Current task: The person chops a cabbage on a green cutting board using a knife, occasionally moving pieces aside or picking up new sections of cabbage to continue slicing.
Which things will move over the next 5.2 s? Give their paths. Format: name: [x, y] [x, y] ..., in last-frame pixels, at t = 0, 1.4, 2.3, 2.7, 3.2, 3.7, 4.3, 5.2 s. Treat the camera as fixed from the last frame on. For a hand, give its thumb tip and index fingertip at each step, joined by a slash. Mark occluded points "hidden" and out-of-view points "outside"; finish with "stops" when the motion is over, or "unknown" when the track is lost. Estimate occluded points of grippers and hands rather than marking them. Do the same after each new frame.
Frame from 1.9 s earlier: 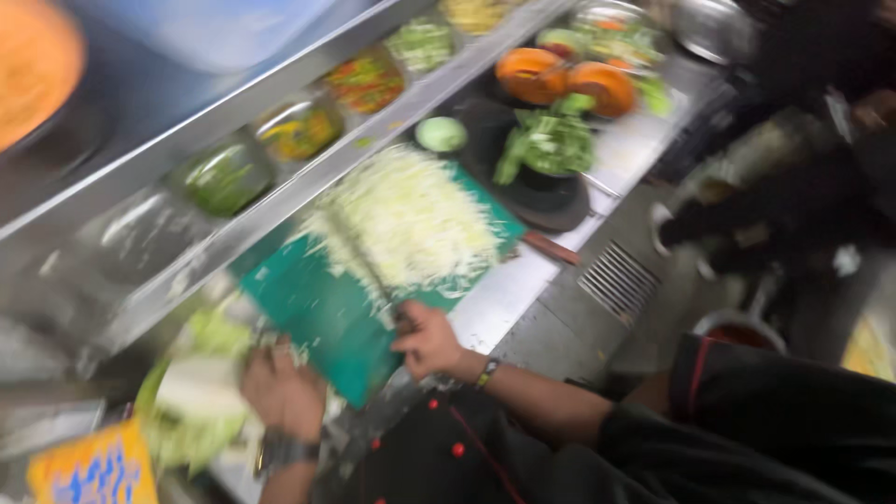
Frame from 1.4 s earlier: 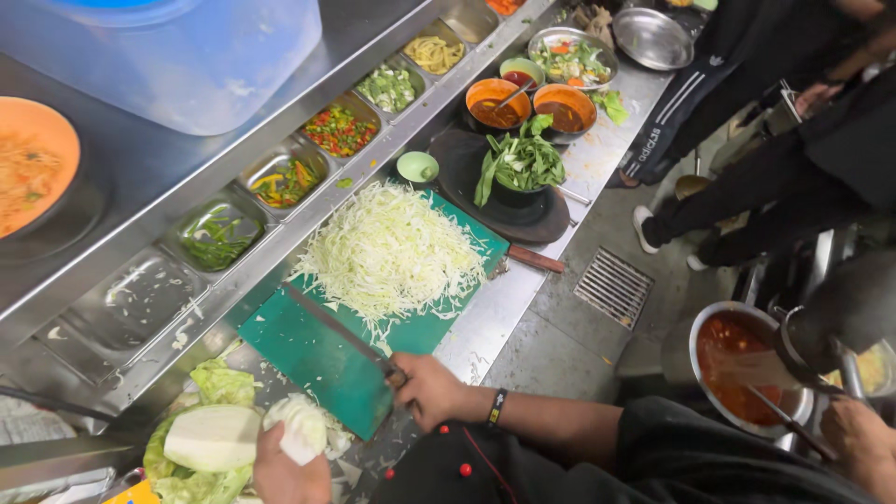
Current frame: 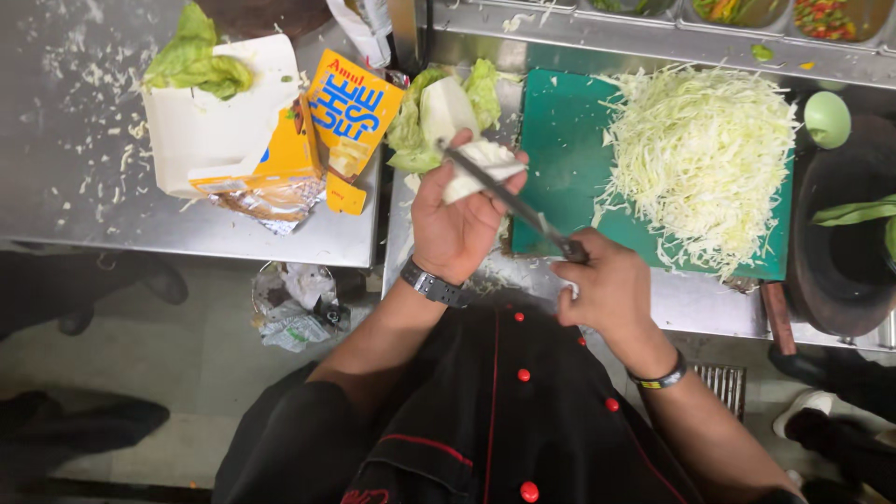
long kitchen knife: [515, 206] [536, 252] [614, 231] [599, 227] [607, 207] [609, 198] [609, 194] [593, 215]
small white cabbage chunk: [480, 169] [413, 234] [586, 213] [593, 211] stops
left hand: [447, 161]/[473, 129] [390, 231]/[410, 208] [576, 222]/[600, 190] [590, 218]/[607, 198] [588, 215]/[605, 196] [589, 214]/[602, 194] [587, 212]/[600, 193] [583, 213]/[595, 195]
right hand: [568, 291]/[557, 269] [587, 317]/[576, 303] [601, 326]/[594, 304] [591, 299]/[607, 285] [607, 277]/[612, 273] [602, 276]/[615, 264] [597, 284]/[601, 266] [585, 289]/[600, 272]

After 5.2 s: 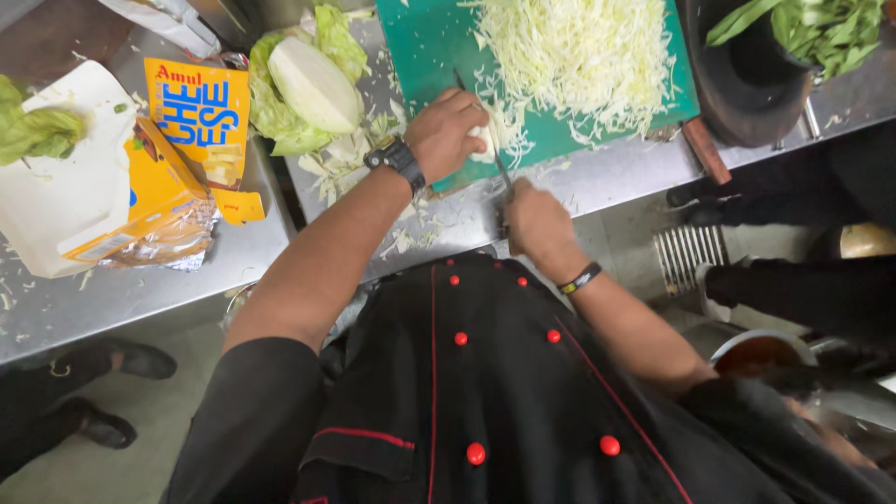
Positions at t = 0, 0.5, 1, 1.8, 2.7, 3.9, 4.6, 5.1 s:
long kitchen knife: [493, 147] [493, 148] [507, 164] [498, 138] [499, 150] [505, 130] [477, 132] [492, 148]
small white cabbage chunk: [482, 140] [481, 135] [487, 143] [490, 157] [489, 159] [493, 160] [486, 158] [485, 159]
left hand: [478, 151]/[481, 128] [479, 148]/[482, 126] [489, 140]/[489, 123] [480, 158]/[488, 145] [482, 163]/[491, 155] [486, 161]/[491, 146] [480, 163]/[485, 151] [482, 163]/[483, 151]
right hand: [513, 224]/[522, 201] [508, 204]/[522, 197] [523, 244]/[517, 227] [517, 239]/[529, 203] [531, 260]/[525, 225] [523, 239]/[517, 211] [503, 209]/[508, 191] [542, 259]/[526, 229]

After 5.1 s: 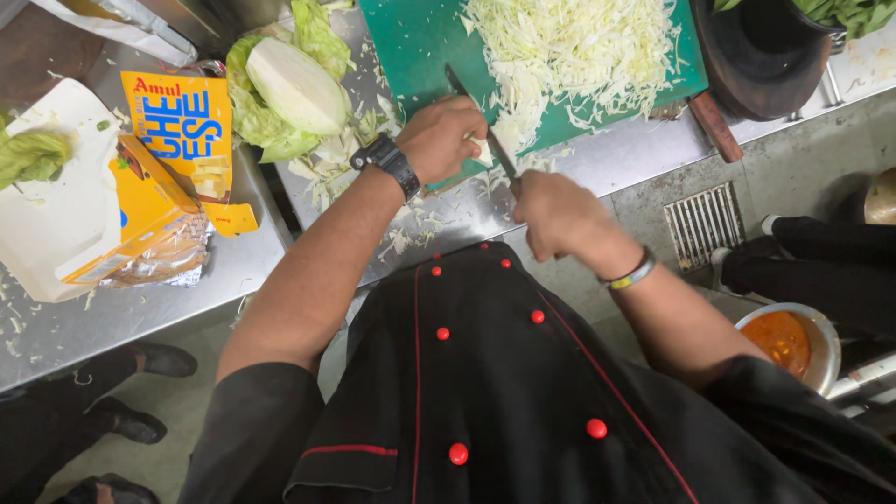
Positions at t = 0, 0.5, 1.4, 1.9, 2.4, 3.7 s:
long kitchen knife: [487, 136] [474, 119] [469, 118] [467, 119] [476, 131] [473, 133]
right hand: [548, 248]/[529, 217] [527, 239]/[509, 212] [522, 220]/[512, 208] [520, 232]/[507, 200] [532, 224]/[517, 195] [538, 244]/[519, 200]

